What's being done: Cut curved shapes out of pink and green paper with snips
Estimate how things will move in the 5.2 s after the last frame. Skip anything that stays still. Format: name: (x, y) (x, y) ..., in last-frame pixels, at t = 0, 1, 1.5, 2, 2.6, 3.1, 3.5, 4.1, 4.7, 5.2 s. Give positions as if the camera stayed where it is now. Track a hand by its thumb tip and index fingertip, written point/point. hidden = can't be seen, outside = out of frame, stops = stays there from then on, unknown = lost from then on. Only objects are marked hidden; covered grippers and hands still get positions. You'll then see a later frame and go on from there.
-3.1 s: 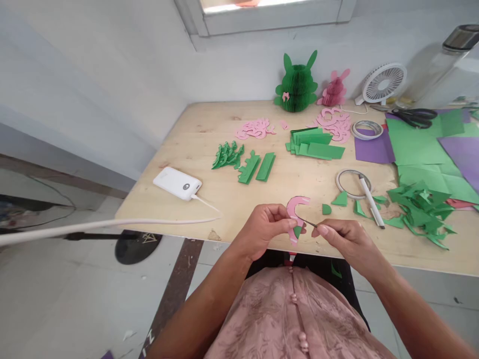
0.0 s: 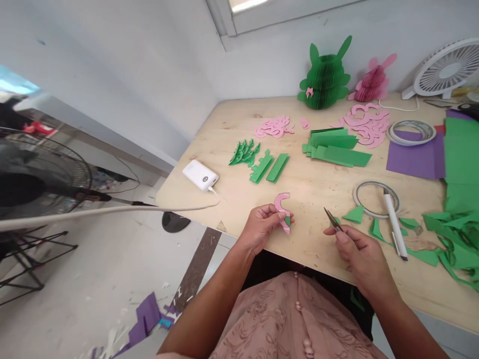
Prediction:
pink curved paper template with green paper: (283, 212) (279, 229) (275, 234) (278, 230) (277, 235) (278, 233) (279, 234) (281, 227) (273, 219) (279, 228)
small thread snips: hidden (300, 225) (298, 228) (300, 225) (298, 230) (298, 227) (299, 227) (302, 221) (306, 230) (300, 241)
left hand: (290, 214)/(286, 216) (280, 238)/(279, 239) (271, 220)/(277, 225) (273, 217)/(277, 223) (276, 219)/(278, 222) (277, 216)/(278, 219) (279, 214)/(279, 219) (282, 230)/(281, 235) (278, 221)/(274, 228) (285, 230)/(280, 236)

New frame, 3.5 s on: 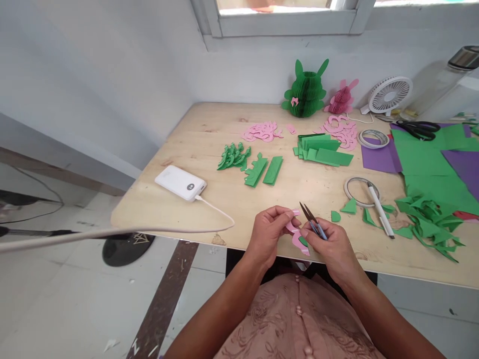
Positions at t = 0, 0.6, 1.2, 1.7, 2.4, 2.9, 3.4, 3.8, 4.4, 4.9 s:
pink curved paper template with green paper: (296, 231) (296, 224) (289, 217) (296, 225) (301, 227) stops
small thread snips: (313, 221) (315, 216) (320, 223) (314, 236) stops
left hand: (297, 211)/(295, 217) (301, 226)/(297, 233) (295, 218)/(290, 226) (304, 226)/(297, 233) (312, 226)/(298, 232) stops
right hand: (300, 228)/(303, 235) (301, 224)/(304, 231) (326, 224)/(317, 239) (319, 237)/(321, 256) stops

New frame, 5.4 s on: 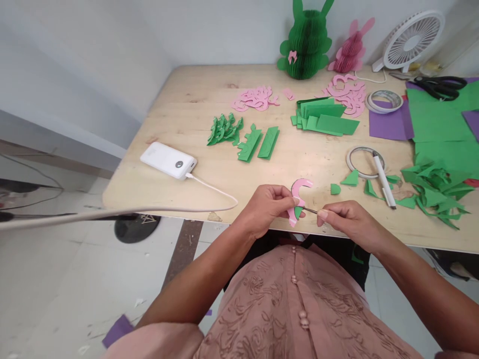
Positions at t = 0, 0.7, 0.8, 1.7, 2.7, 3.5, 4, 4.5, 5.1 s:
pink curved paper template with green paper: (297, 201) (298, 202) (298, 203) (294, 195) (292, 204) (285, 202) (274, 190) stops
small thread snips: (313, 211) (314, 212) (314, 212) (326, 196) (312, 193) (304, 190) (308, 199) (298, 211) (296, 212)
left hand: (309, 201)/(295, 207) (311, 205)/(295, 209) (311, 205)/(295, 208) (306, 195)/(293, 202) (300, 208)/(292, 215) (290, 209)/(286, 216) (277, 196)/(275, 201) stops
right hand: (317, 213)/(320, 231) (317, 215)/(322, 232) (317, 215)/(322, 232) (330, 200)/(320, 212) (294, 204)/(301, 212) (288, 204)/(294, 207) (314, 203)/(304, 216) (302, 215)/(298, 232) (302, 218)/(297, 230)

